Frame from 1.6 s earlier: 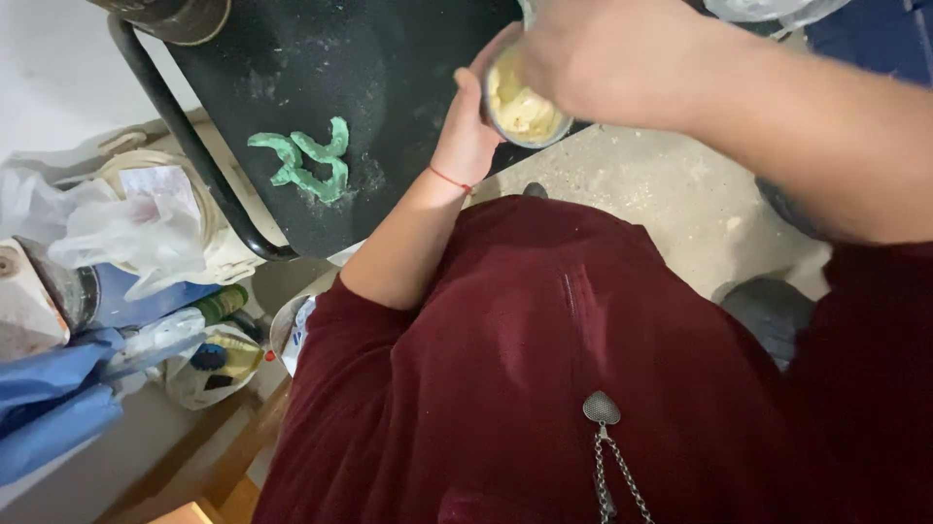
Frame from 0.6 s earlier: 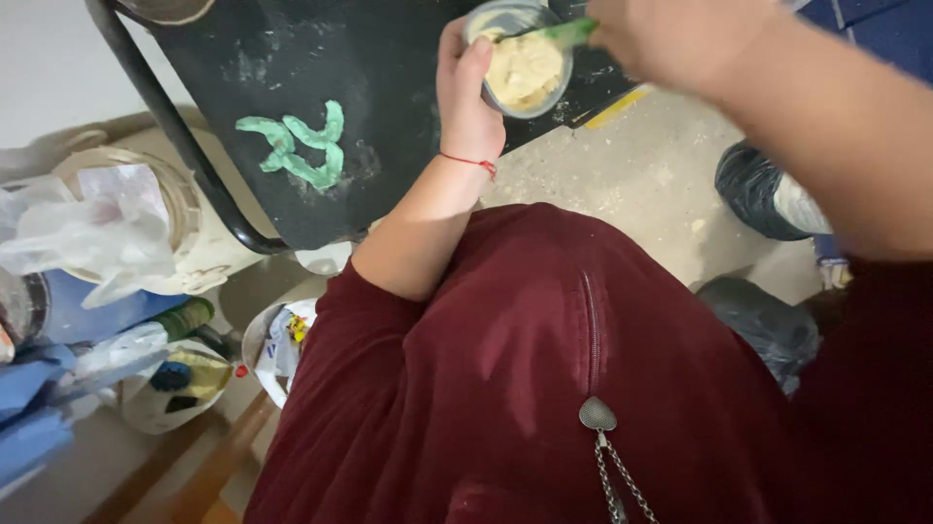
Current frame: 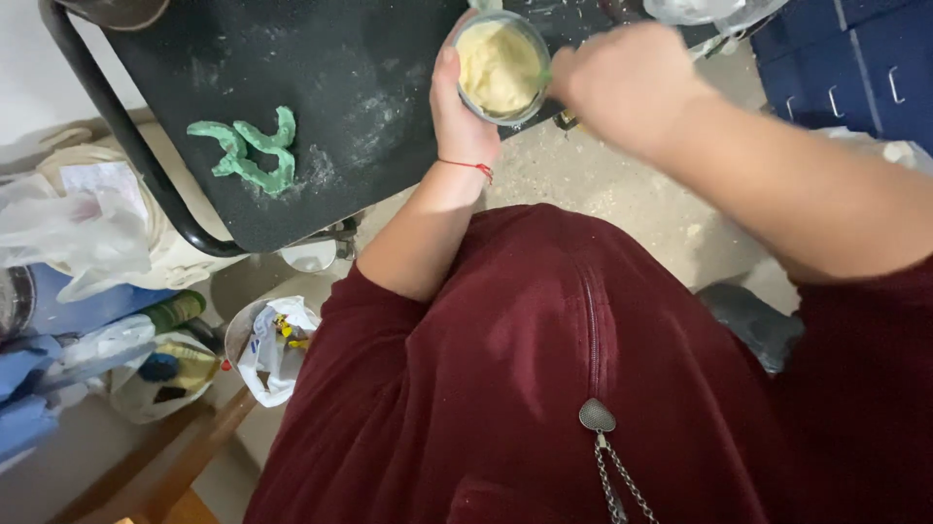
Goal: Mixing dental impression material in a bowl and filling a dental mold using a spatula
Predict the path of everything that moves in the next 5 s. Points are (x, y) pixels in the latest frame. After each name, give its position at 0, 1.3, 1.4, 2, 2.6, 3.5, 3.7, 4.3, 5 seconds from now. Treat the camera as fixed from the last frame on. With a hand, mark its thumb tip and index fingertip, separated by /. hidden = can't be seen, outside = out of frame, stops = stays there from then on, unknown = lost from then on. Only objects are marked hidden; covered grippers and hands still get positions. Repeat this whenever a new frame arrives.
clear bowl of yellow paste: (500, 68) (527, 62) (539, 65) (554, 75) (559, 76) (548, 66) (559, 74) (568, 69) (555, 64)
green spatula: (544, 73) (552, 95) (554, 91) (582, 51) (586, 54) (575, 45) (566, 59) (614, 21) (592, 64)
left hand: (450, 52)/(473, 16) (476, 39)/(509, 18) (488, 42)/(525, 28) (509, 45)/(554, 36) (512, 44)/(556, 39) (500, 34)/(536, 26) (504, 30)/(548, 25) (540, 49)/(545, 30) (517, 43)/(536, 4)
right hand: (586, 87)/(593, 83) (588, 92)/(604, 97) (588, 56)/(605, 61) (615, 51)/(636, 54) (598, 59)/(638, 51) (595, 41)/(630, 48) (602, 26)/(608, 41) (626, 30)/(646, 33) (611, 66)/(630, 72)

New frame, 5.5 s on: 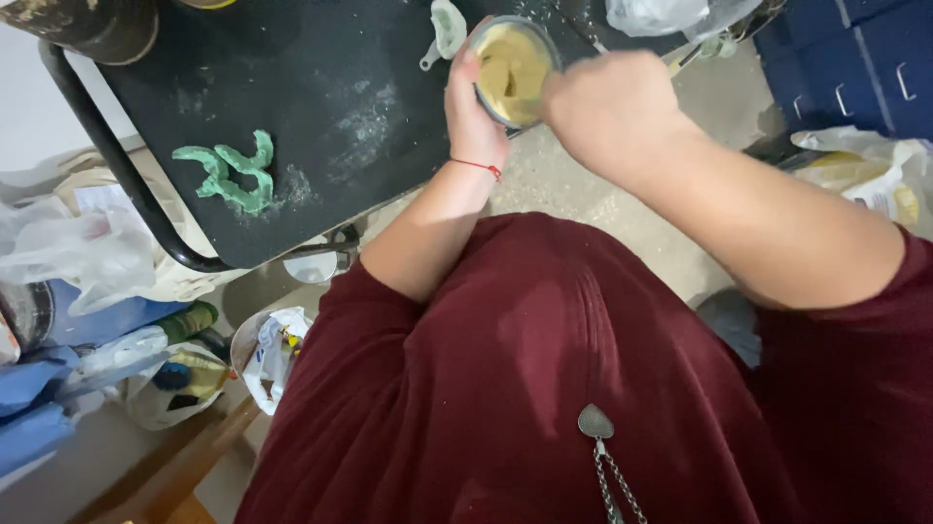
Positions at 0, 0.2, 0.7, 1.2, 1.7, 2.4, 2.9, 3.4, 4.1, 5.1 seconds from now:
clear bowl of yellow paste: (513, 71) (517, 75) (564, 84) (584, 105) (543, 79) (524, 62) stops
green spatula: (531, 106) (558, 68) (629, 70) (706, 78) (643, 83) (596, 34) (639, 57) (593, 71) (567, 70) (606, 57)
white full-arch dental mold: hidden hidden hidden hidden hidden outside outside outside (477, 85) (512, 70)
left hand: (473, 54)/(493, 22) (479, 62)/(497, 27) (503, 67)/(553, 49) (534, 90)/(571, 63) (498, 60)/(524, 34) (449, 66)/(456, 39) (432, 13)/outside (445, 13)/outside (502, 117)/(449, 58) (536, 106)/(480, 30)
right hand: (587, 104)/(586, 100) (587, 75)/(601, 78) (647, 72)/(644, 60) (730, 86)/(723, 77) (668, 84)/(663, 103) (605, 48)/(583, 77) (637, 64)/(610, 95) (607, 99)/(611, 90) (576, 73)/(576, 62) (633, 65)/(627, 52)

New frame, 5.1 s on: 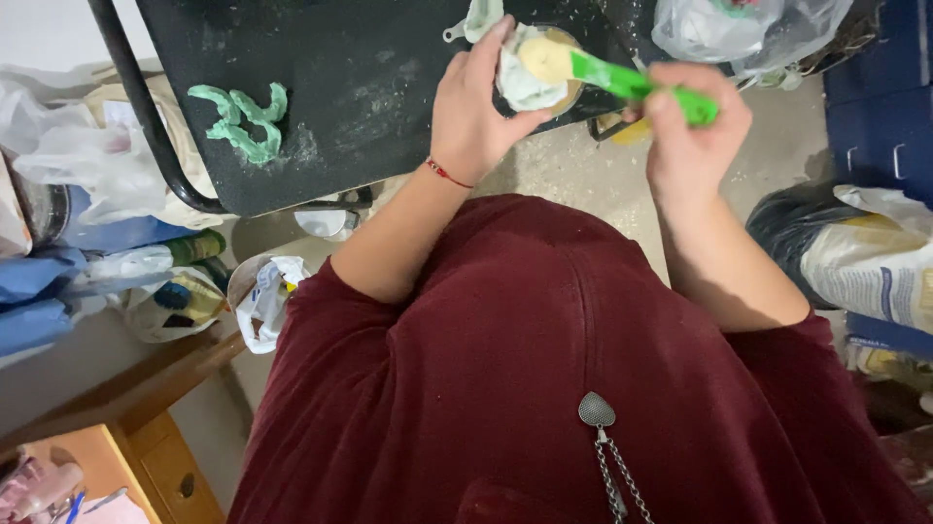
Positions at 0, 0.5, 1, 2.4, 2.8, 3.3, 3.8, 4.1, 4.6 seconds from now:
green spatula: (624, 82) (610, 106) (607, 110) (598, 71) stops
white full-arch dental mold: (531, 73) (541, 64) (533, 73) (527, 107) (525, 110) (528, 102) stops
left hand: (549, 114)/(506, 24) (560, 118)/(520, 22) (551, 125)/(515, 37) (542, 140)/(510, 76) stops
right hand: (648, 96)/(647, 80) (622, 134)/(629, 114) (628, 138)/(631, 119) (599, 55)/(604, 69) stops

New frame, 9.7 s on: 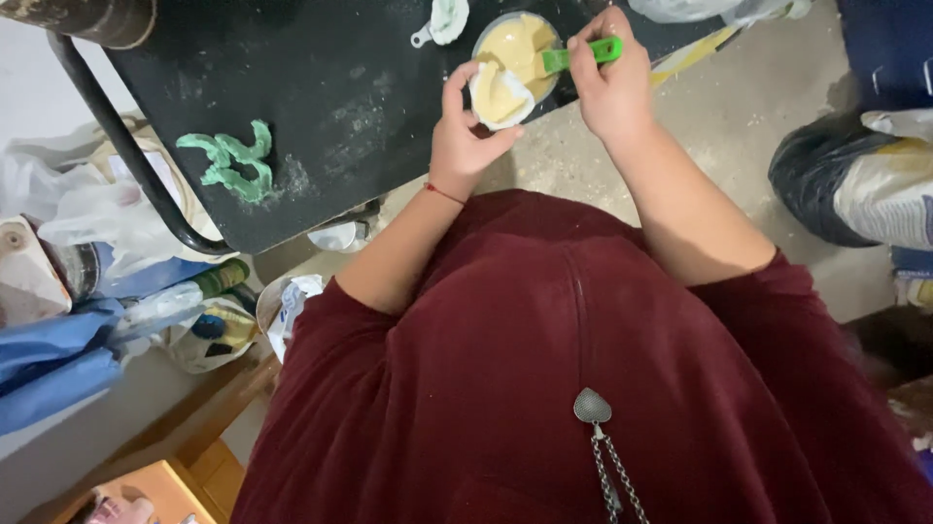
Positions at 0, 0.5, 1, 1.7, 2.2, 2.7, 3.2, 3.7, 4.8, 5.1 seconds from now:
green spatula: (574, 55) (576, 55) (576, 57) (574, 55) (576, 59) (575, 54) (574, 61) (578, 45) (573, 62) (571, 79)
white full-arch dental mold: (500, 95) (506, 98) (500, 98) (506, 97) (503, 99) (501, 93) (502, 101) (497, 62) (467, 75) (461, 70)
left hand: (522, 136)/(481, 70) (520, 134)/(479, 69) (519, 136)/(480, 72) (521, 136)/(480, 70) (521, 133)/(480, 68) (518, 134)/(479, 69) (517, 135)/(480, 71) (501, 114)/(484, 14) (490, 115)/(453, 41) (478, 100)/(443, 45)
right hand: (576, 38)/(586, 50) (576, 38)/(586, 50) (577, 42)/(585, 52) (576, 39)/(586, 50) (578, 38)/(587, 51) (577, 39)/(585, 50) (577, 42)/(585, 53) (569, 48)/(576, 35) (567, 73)/(565, 54) (579, 66)/(569, 70)

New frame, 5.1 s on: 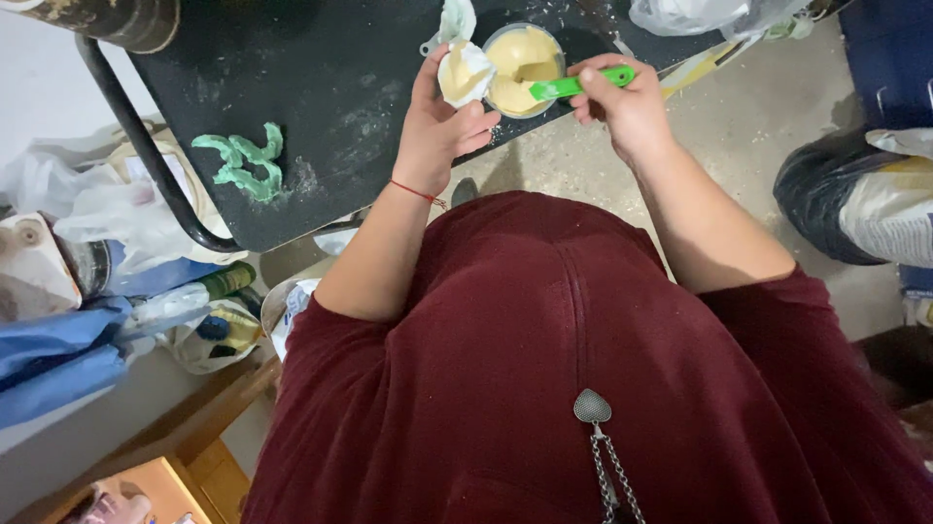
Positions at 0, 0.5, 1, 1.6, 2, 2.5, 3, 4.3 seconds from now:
green spatula: (571, 86) (599, 54) (579, 118) (590, 100) (599, 61) (560, 101) (578, 89) (557, 119)
white full-arch dental mold: (465, 74) (482, 73) (514, 85) (510, 82) (458, 70) (466, 84) (459, 84) (504, 75)
left hand: (481, 103)/(449, 51) (498, 117)/(455, 42) (530, 127)/(488, 42) (522, 128)/(483, 47) (485, 108)/(437, 42) (483, 113)/(446, 65) (479, 115)/(440, 66) (529, 118)/(474, 37)
right hand: (579, 73)/(570, 77) (639, 48)/(618, 45) (590, 142)/(588, 115) (613, 122)/(609, 98) (613, 80)/(605, 54) (560, 105)/(554, 92) (616, 79)/(592, 85) (564, 146)/(560, 124)

